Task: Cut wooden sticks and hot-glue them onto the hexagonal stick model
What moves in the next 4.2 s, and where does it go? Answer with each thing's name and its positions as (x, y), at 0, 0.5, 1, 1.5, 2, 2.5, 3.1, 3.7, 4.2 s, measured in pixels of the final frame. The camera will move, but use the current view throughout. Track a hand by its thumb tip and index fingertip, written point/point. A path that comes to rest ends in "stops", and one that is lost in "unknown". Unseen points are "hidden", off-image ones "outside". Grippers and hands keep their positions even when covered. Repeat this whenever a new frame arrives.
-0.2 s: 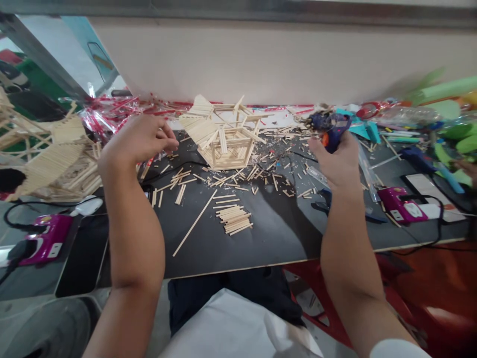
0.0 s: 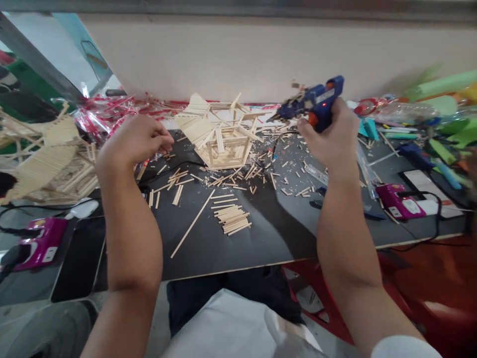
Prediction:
blue hot glue gun: (316, 102) (261, 103) (257, 106) (254, 109) (260, 100) (255, 103) (275, 96) (292, 166) (293, 168)
left hand: (174, 141)/(171, 149) (177, 134)/(173, 138) (202, 133)/(201, 134) (215, 139)/(215, 138) (213, 141)/(213, 140) stops
right hand: (295, 121)/(307, 118) (259, 119)/(261, 109) (264, 123)/(259, 112) (254, 122)/(256, 116) (262, 113)/(259, 100) (259, 114)/(255, 102) (270, 111)/(278, 110) (290, 173)/(299, 170) (228, 194)/(227, 201)

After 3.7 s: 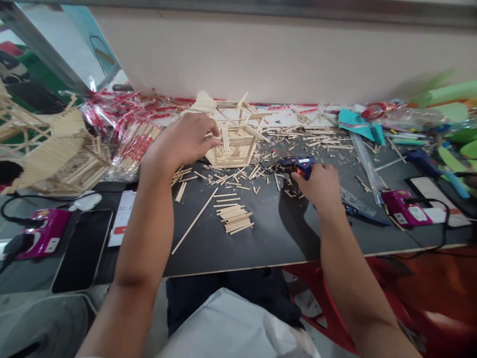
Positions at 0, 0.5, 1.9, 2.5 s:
short wooden stick: (226, 195) (223, 196) (241, 139) (229, 140)
right hand: (295, 174)/(304, 171) (231, 192)/(230, 199) (230, 142)/(232, 147) (228, 139)/(231, 144)

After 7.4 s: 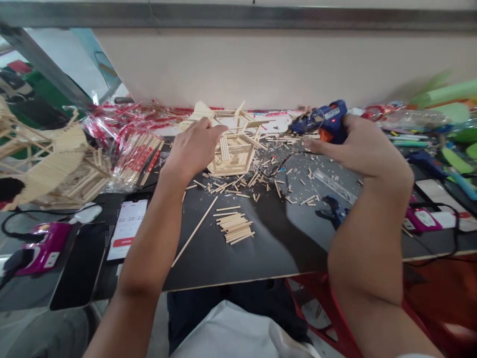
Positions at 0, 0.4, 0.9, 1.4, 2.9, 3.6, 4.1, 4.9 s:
blue hot glue gun: (323, 120) (277, 99) (258, 110) (256, 112) (269, 99) (294, 171) (301, 173) (301, 173)
short wooden stick: (228, 208) (228, 208) (228, 208) (228, 208) (228, 208) (228, 208) (228, 207) (247, 152)
left hand: (217, 137)/(227, 132) (218, 136)/(222, 136) (220, 133)/(220, 135) (218, 137)/(221, 140) (218, 138)/(220, 141) (209, 130)/(210, 136) (192, 110)/(192, 130) (199, 142)/(195, 146)
right hand: (305, 144)/(325, 140) (278, 117)/(276, 111) (255, 121)/(253, 110) (258, 124)/(253, 119) (269, 116)/(273, 113) (285, 183)/(296, 189) (241, 206)/(240, 211) (242, 153)/(241, 158)

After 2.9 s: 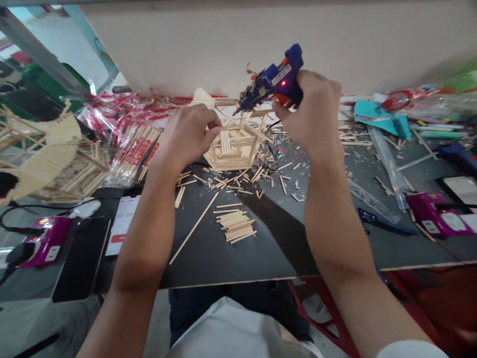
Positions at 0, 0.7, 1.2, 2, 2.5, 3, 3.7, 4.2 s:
blue hot glue gun: (276, 82) (302, 166) (309, 169) stops
short wooden stick: (229, 205) (229, 205) (228, 204) (249, 144) (241, 145) (240, 145) (240, 145) (232, 143)
left hand: (217, 129)/(220, 133) (206, 120)/(207, 127) (185, 96)/(187, 120) (196, 133)/(191, 138) (194, 136)/(193, 139) (196, 136)/(195, 140) (202, 136)/(202, 140) (221, 139)/(226, 137)
right hand: (276, 103)/(280, 99) (291, 178)/(303, 186) (243, 203)/(241, 208) (244, 145)/(242, 151) (237, 148)/(236, 152) (233, 148)/(235, 151) (228, 148)/(235, 150) (230, 155)/(235, 144)

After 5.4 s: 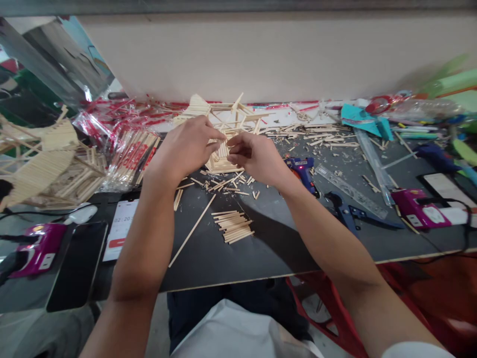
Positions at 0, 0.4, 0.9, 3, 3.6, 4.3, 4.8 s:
blue hot glue gun: (301, 168) (301, 168) (301, 168) (301, 168) (294, 165) (329, 126) (268, 98)
left hand: (218, 144)/(225, 142) (217, 143)/(226, 142) (217, 144)/(225, 143) (129, 122)/(133, 126) (147, 122)/(151, 129) (152, 137)/(154, 144) (157, 134)/(143, 153)
right hand: (228, 159)/(228, 149) (229, 158)/(227, 151) (228, 159)/(227, 150) (314, 142)/(316, 141) (295, 180)/(302, 180) (305, 143)/(321, 143) (264, 119)/(268, 108)

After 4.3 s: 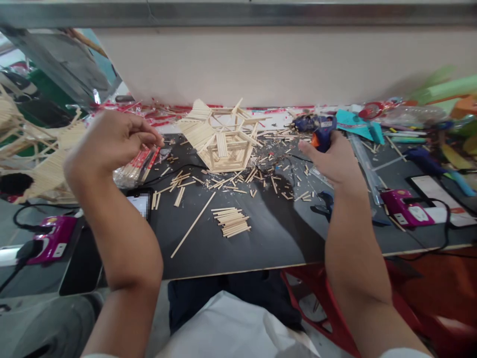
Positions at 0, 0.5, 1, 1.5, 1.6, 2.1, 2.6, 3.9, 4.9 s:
blue hot glue gun: (319, 129) (263, 104) (255, 109) (253, 111) (254, 111) (254, 110) (257, 103) (294, 111) (294, 172)
left hand: (159, 138)/(160, 144) (163, 135)/(151, 152) (171, 143)/(158, 149) (166, 141)/(162, 147) (167, 142)/(163, 146) (170, 140)/(164, 145) (173, 140)/(166, 144) (175, 140)/(169, 145) (189, 144)/(185, 147)
right hand: (299, 144)/(313, 144) (261, 123)/(265, 112) (255, 124)/(257, 117) (256, 124)/(257, 120) (257, 124)/(257, 118) (260, 124)/(258, 117) (260, 115)/(258, 105) (286, 130)/(295, 129) (231, 207)/(230, 212)

